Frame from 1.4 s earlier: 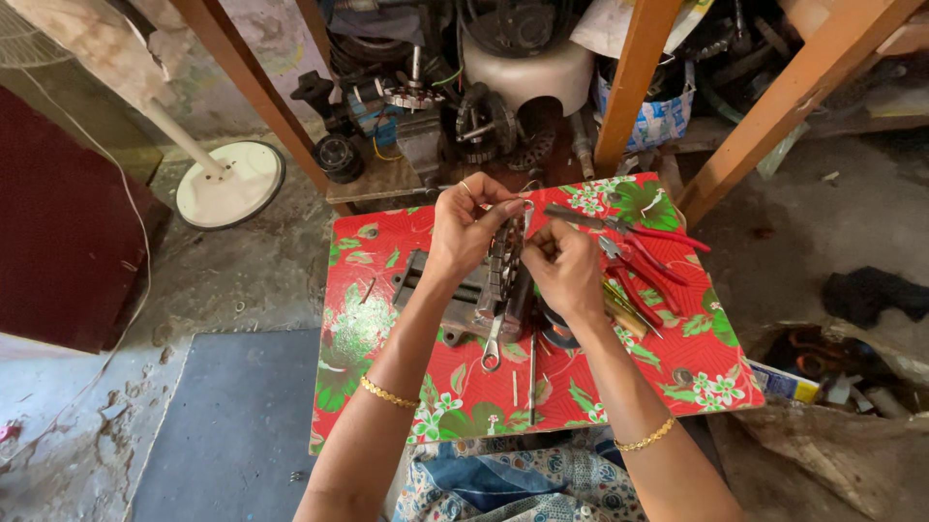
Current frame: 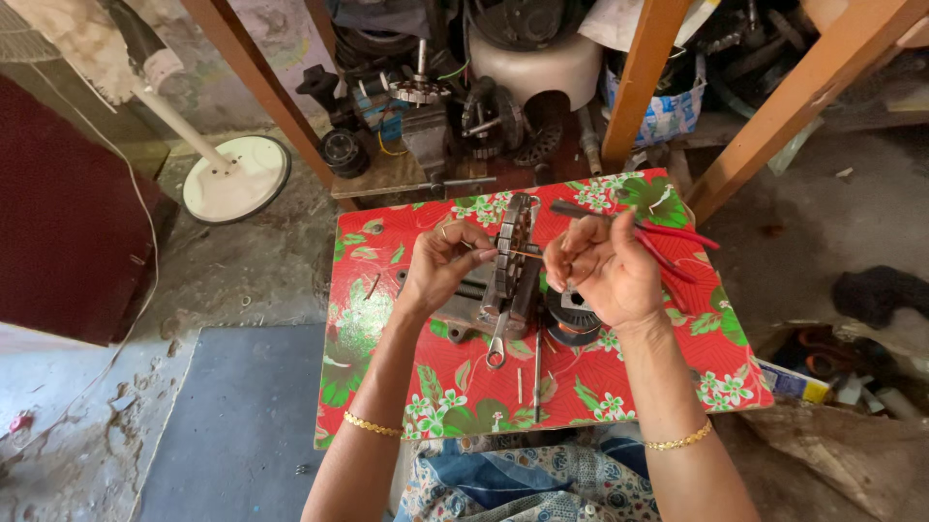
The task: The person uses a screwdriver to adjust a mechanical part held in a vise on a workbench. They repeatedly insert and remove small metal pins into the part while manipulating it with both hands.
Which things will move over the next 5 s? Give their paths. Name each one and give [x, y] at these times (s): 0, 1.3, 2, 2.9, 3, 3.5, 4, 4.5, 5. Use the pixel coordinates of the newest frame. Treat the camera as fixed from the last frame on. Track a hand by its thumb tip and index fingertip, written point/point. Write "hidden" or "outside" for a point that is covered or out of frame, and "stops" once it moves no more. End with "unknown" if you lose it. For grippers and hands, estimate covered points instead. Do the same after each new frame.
thin copper wire: [524, 254] [570, 217] [523, 210] [507, 231] [507, 237] [519, 251] [560, 243] [576, 211] [532, 206]
left hand: [490, 254]/[487, 253] [537, 220]/[538, 212] [520, 196]/[513, 196] [481, 208]/[475, 214] [489, 225]/[481, 231] [489, 257]/[488, 249] [526, 245]/[522, 215] [553, 208]/[552, 199] [538, 181]/[527, 182]
right hand: [632, 209]/[575, 252] [599, 235]/[604, 218] [522, 220]/[534, 227] [528, 238]/[534, 236] [526, 242]/[533, 244] [543, 256]/[573, 275] [590, 236]/[600, 250] [603, 224]/[603, 222] [526, 223]/[534, 231]

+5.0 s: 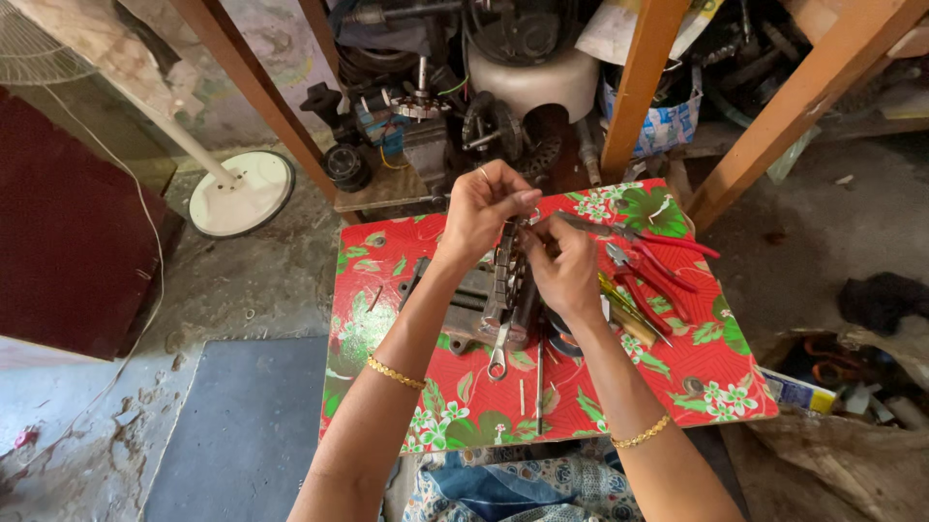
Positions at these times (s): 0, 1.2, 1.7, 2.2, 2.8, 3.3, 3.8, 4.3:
thin copper wire: [530, 218] [508, 251] [521, 264] [566, 246] [541, 227] [527, 217] [509, 230] [519, 259]
left hand: [535, 192]/[525, 194] [490, 242]/[479, 245] [488, 267]/[487, 261] [526, 255]/[525, 221] [541, 201]/[532, 199] [519, 184]/[511, 187] [488, 199]/[481, 206] [496, 265]/[485, 258]
right hand: [525, 234]/[532, 242] [522, 262]/[528, 266] [550, 271]/[561, 280] [596, 240]/[609, 246] [551, 249]/[559, 245] [533, 243]/[536, 247] [528, 250]/[534, 254] [540, 261]/[549, 264]

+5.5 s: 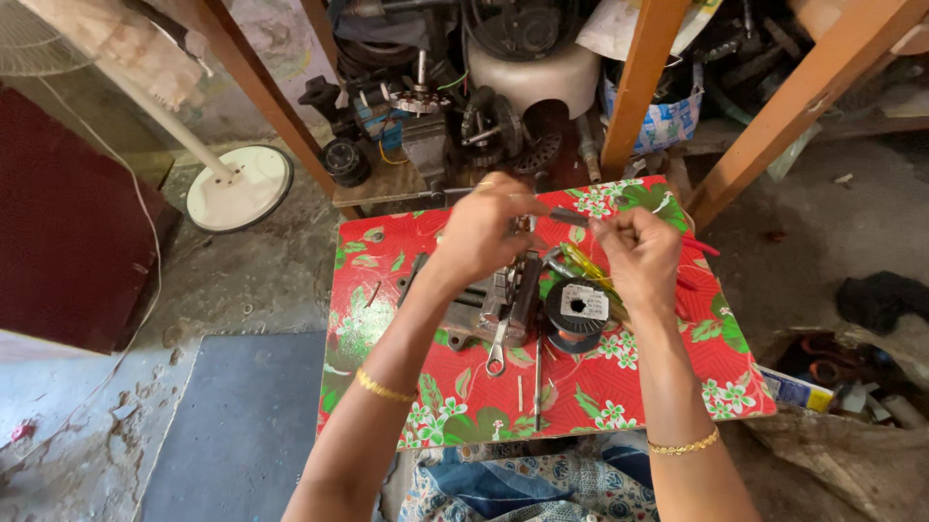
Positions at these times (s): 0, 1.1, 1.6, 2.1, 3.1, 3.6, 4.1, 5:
thin copper wire: [568, 219] [525, 217] [513, 224] [507, 257] [577, 244] [579, 253] [591, 232] [651, 269]
left hand: [533, 243]/[538, 214] [511, 193]/[505, 196] [496, 205]/[489, 208] [491, 262]/[485, 257] [521, 243]/[524, 216] [518, 240]/[520, 206] stops
right hand: [597, 223]/[603, 232] [526, 232]/[533, 239] [523, 239]/[529, 245] [527, 262]/[532, 264] [615, 232]/[621, 232] [630, 240]/[623, 234] [617, 238]/[628, 212] [583, 311]/[581, 257]

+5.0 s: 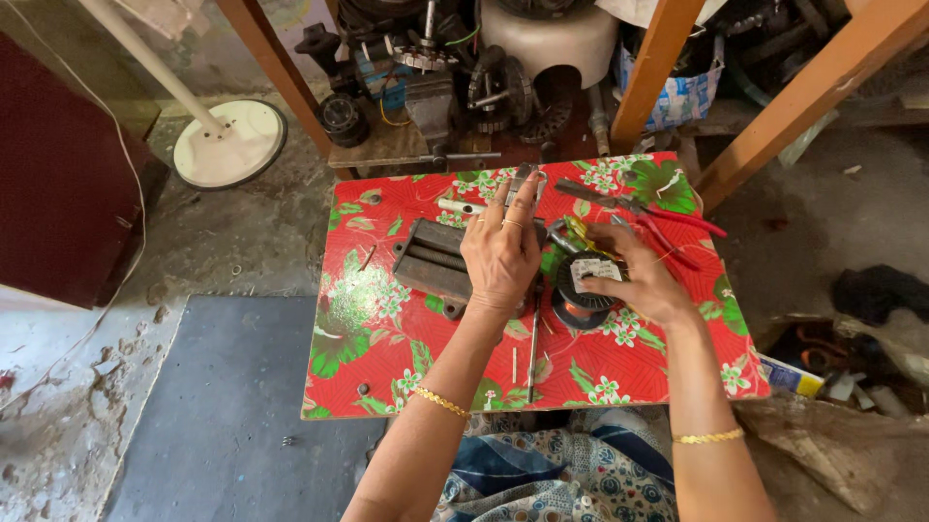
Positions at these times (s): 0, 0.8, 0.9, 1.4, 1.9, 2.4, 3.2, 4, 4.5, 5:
thin copper wire: [660, 249] [673, 132] [664, 148] [619, 188] [624, 257] [623, 249] [613, 248] [684, 232] [585, 211] [536, 226]
left hand: [524, 213]/[531, 173] [525, 215]/[533, 174] [526, 214]/[533, 173] [524, 216]/[533, 173] [526, 217]/[533, 176] [525, 213]/[530, 174] [525, 215]/[532, 175] [524, 215]/[531, 176] [526, 215]/[531, 177] [528, 213]/[480, 161]
right hand: [586, 289]/[588, 233] [604, 252]/[594, 281] [612, 202]/[589, 241] [650, 175]/[633, 182] [649, 270]/[646, 251] [558, 318]/[559, 234] [628, 250]/[637, 262] [730, 218]/[735, 211] [626, 219]/[616, 206] [544, 234]/[546, 224]

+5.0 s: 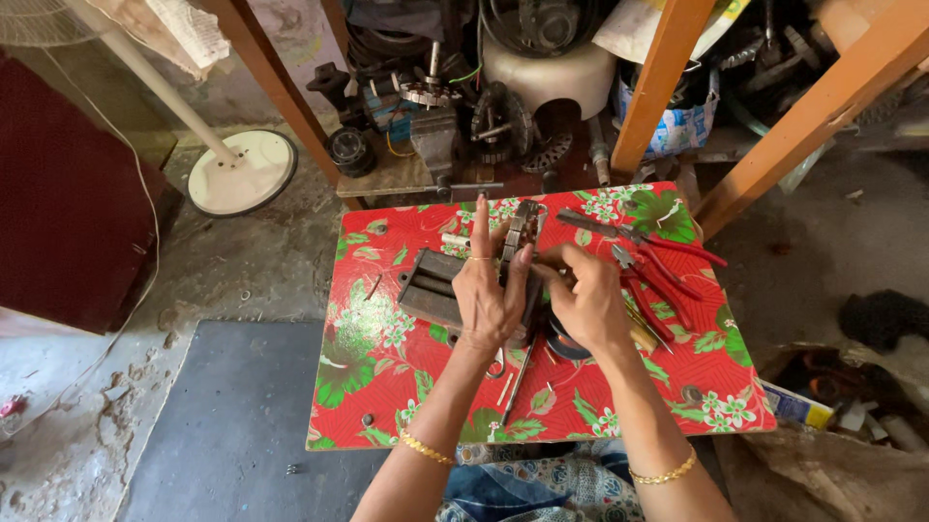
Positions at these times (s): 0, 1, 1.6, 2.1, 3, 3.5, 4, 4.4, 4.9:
thin copper wire: [534, 261] [551, 269] [527, 229] [519, 227] [535, 258] [567, 263] [612, 233] [541, 226] [528, 224]
left hand: [526, 248]/[479, 200] [540, 278]/[543, 274] [517, 206]/[514, 208] [502, 199]/[499, 207] [495, 258]/[491, 254] [489, 245]/[492, 243] [558, 239]/[558, 233] [551, 205]/[542, 198] [515, 195]/[506, 200]
right hand: [543, 267]/[544, 257] [533, 277]/[528, 269] [536, 249]/[533, 258] [537, 247]/[532, 254] [578, 251]/[579, 259] [609, 263]/[614, 272] [661, 228]/[666, 240] [533, 244]/[544, 242] [532, 246]/[539, 250]

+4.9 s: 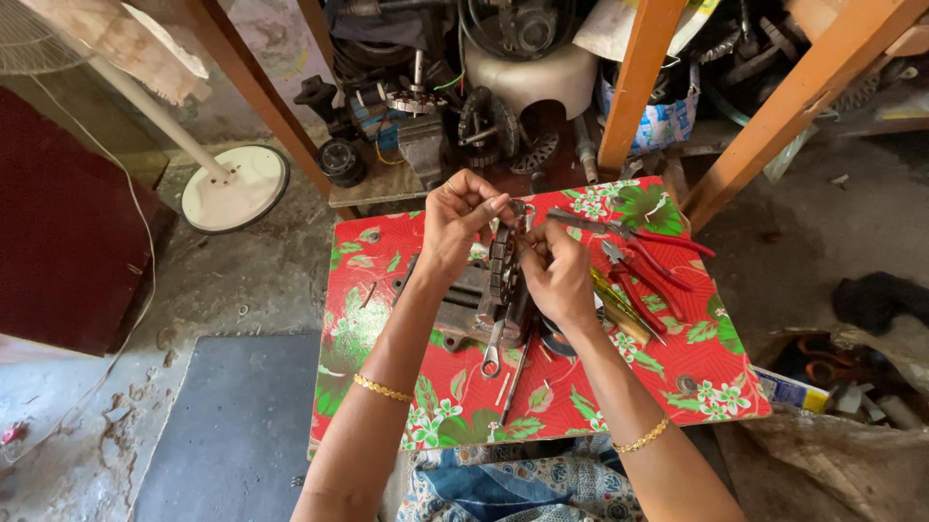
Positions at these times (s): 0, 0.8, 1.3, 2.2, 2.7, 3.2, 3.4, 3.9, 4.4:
thin copper wire: [515, 223] [514, 259] [564, 249] [566, 235] [538, 227] [518, 221] [513, 224] [496, 242] [497, 245]
left hand: [501, 196]/[493, 201] [488, 263]/[483, 255] [527, 254]/[526, 228] [550, 222]/[551, 222] [545, 208]/[542, 199] [511, 195]/[505, 200] [503, 203]/[496, 208] [487, 240]/[480, 240] [492, 246]/[486, 246]
right hand: [521, 245]/[528, 248] [540, 266]/[546, 272] [595, 244]/[604, 251] [568, 254]/[577, 258] [525, 238]/[526, 242] [520, 240]/[525, 251] [522, 243]/[526, 250] [558, 226]/[563, 196] [541, 228]/[551, 204]

